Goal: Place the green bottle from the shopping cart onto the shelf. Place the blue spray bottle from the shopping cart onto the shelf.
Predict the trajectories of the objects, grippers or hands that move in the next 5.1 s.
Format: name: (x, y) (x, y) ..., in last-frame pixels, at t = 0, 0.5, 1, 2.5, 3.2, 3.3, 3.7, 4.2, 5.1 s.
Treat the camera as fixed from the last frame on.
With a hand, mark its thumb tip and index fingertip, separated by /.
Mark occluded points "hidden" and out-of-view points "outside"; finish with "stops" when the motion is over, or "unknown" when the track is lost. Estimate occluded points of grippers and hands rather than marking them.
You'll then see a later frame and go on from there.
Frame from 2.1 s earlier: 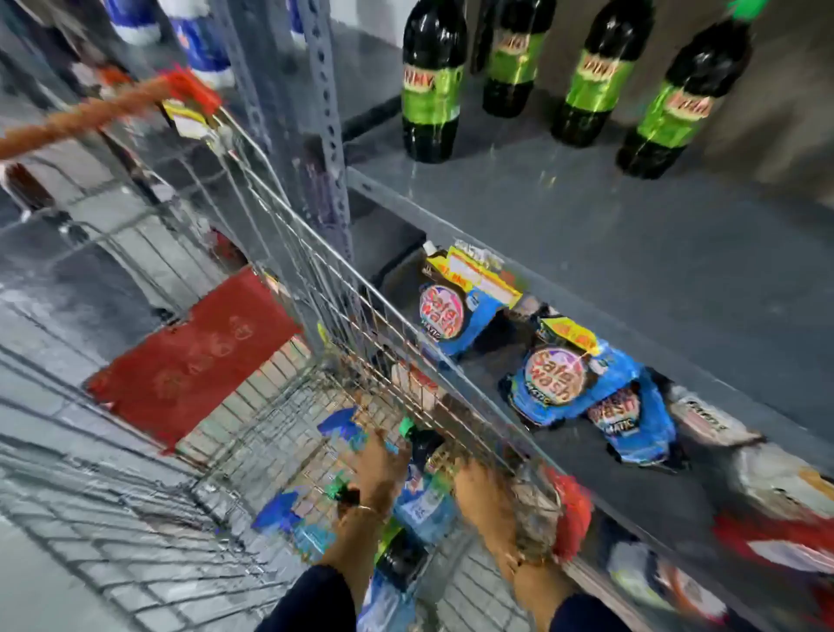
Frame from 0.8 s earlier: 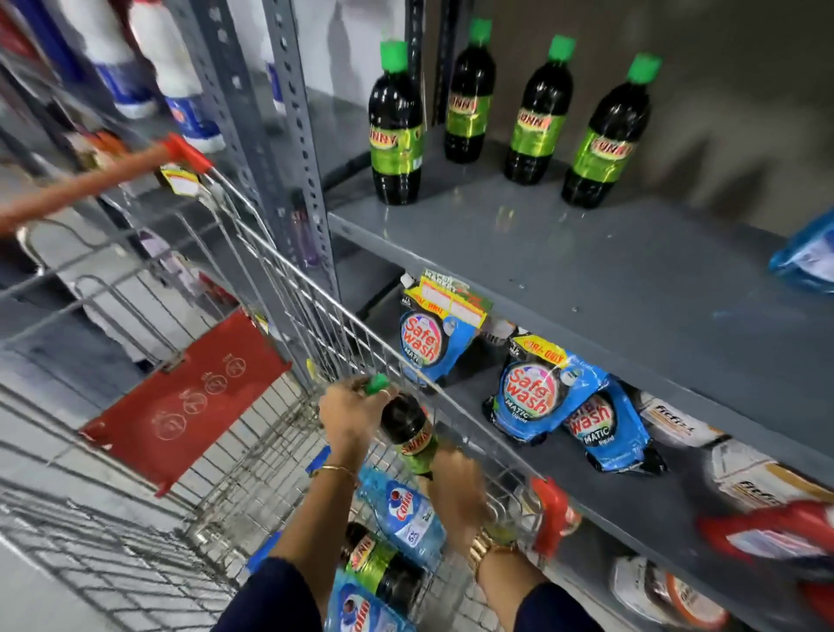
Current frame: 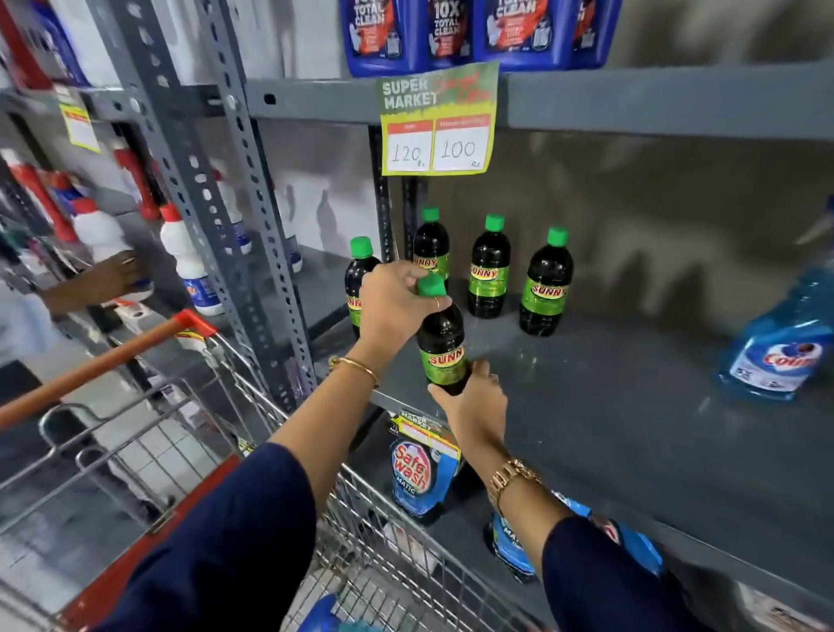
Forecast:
dark Sunny bottle with green cap and label: (443, 343) (454, 321) stops
blue Colin spray bottle: (349, 624) (349, 624) (349, 624) outside (590, 551) (699, 529) outside outside outside
left hand: (449, 298)/(427, 276) (471, 281)/(446, 257) (400, 352)/(378, 349) (342, 607)/(344, 627) (540, 444)/(518, 445) (659, 430)/(613, 410) outside outside (610, 423)/(593, 396)
right hand: (433, 384)/(469, 373) (439, 364)/(473, 354) (418, 460)/(421, 452) outside (598, 572)/(616, 526) (674, 568)/(696, 536) outside outside (716, 522)/(724, 494)

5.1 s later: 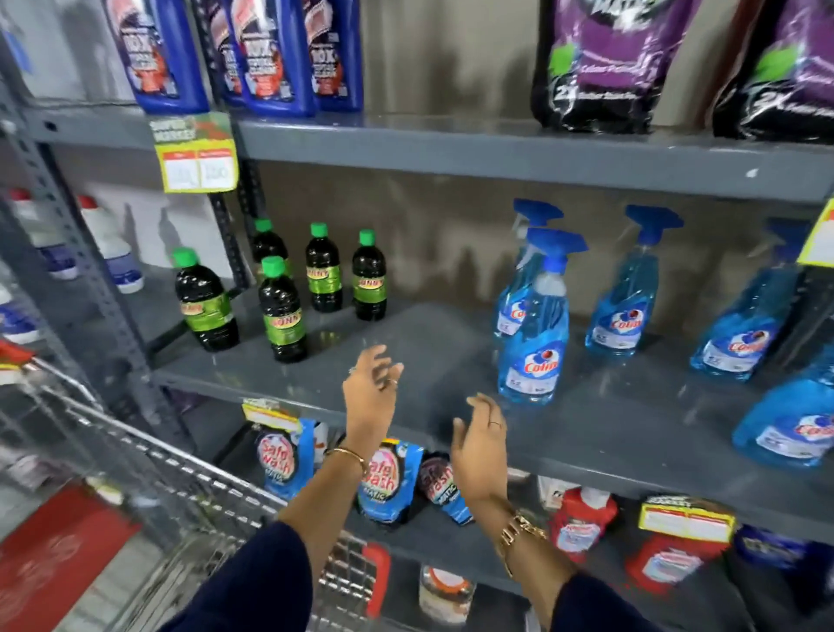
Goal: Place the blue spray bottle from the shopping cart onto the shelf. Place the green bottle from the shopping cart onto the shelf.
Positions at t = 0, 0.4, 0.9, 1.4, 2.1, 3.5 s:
dark Sunny bottle with green cap and label: outside outside outside outside (191, 505) (350, 324)
left hand: (395, 368)/(384, 351) (199, 468)/(191, 464) outside outside (173, 448)/(157, 462) (361, 284)/(341, 278)
right hand: (462, 420)/(469, 402) (293, 476)/(291, 469) outside/(234, 629) outside (184, 566)/(210, 527) (335, 363)/(363, 339)

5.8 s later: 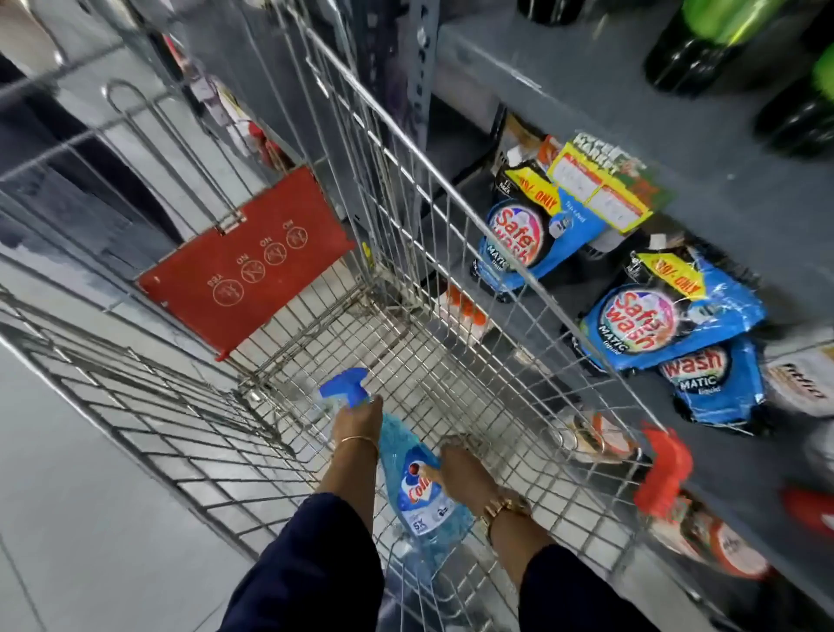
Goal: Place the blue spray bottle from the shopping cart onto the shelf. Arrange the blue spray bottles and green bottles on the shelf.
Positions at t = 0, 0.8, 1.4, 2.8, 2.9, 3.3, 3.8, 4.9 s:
blue Colin spray bottle: (409, 472) outside hidden hidden hidden outside outside outside
left hand: (382, 397)/(372, 410) outside unknown
right hand: (419, 467)/(441, 470) (788, 463)/(768, 452) outside outside outside outside outside outside

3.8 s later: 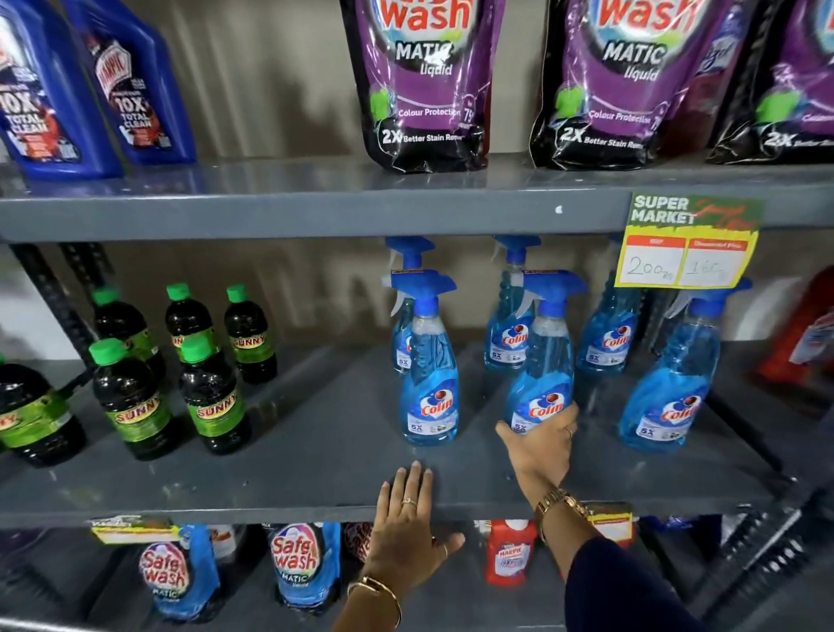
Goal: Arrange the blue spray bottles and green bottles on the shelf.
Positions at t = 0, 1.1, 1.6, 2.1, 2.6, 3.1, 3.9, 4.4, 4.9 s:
blue Colin spray bottle: (429, 369) (430, 372) (431, 367) (424, 375) (420, 387) stops
dark Sunny bottle with green cap and label: (212, 397) (212, 397) (212, 397) (212, 397) (212, 397) (212, 397) (230, 394) (220, 402) (206, 403)
left hand: (468, 581)/(428, 515) (396, 606)/(365, 517) (388, 550)/(360, 467) (383, 553)/(359, 467) (363, 557)/(345, 469) (281, 557)/(263, 484) (158, 547)/(147, 490) (147, 549)/(128, 491) (136, 553)/(120, 489)
right hand: (496, 424)/(571, 405) (416, 445)/(468, 406) (393, 424)/(457, 400) (386, 442)/(457, 408) (425, 484)/(448, 449) (386, 492)/(368, 473) (215, 453)/(238, 414) (190, 458)/(230, 423) (178, 461)/(208, 430)

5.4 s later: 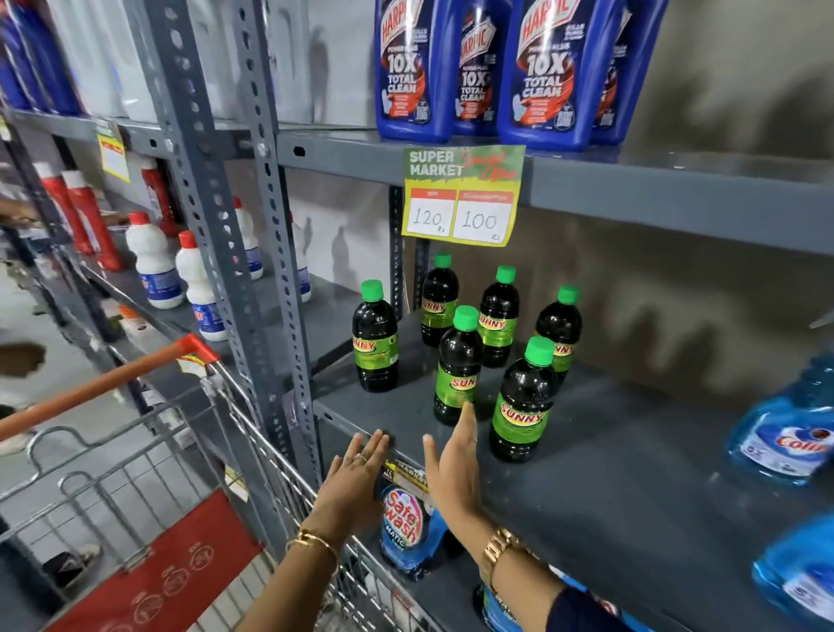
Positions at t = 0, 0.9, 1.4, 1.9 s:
dark Sunny bottle with green cap and label: (457, 369) (445, 365) (441, 363) (440, 370)
right hand: (427, 431)/(472, 398) (412, 401)/(458, 397) (408, 397)/(457, 392) (410, 420)/(459, 399)

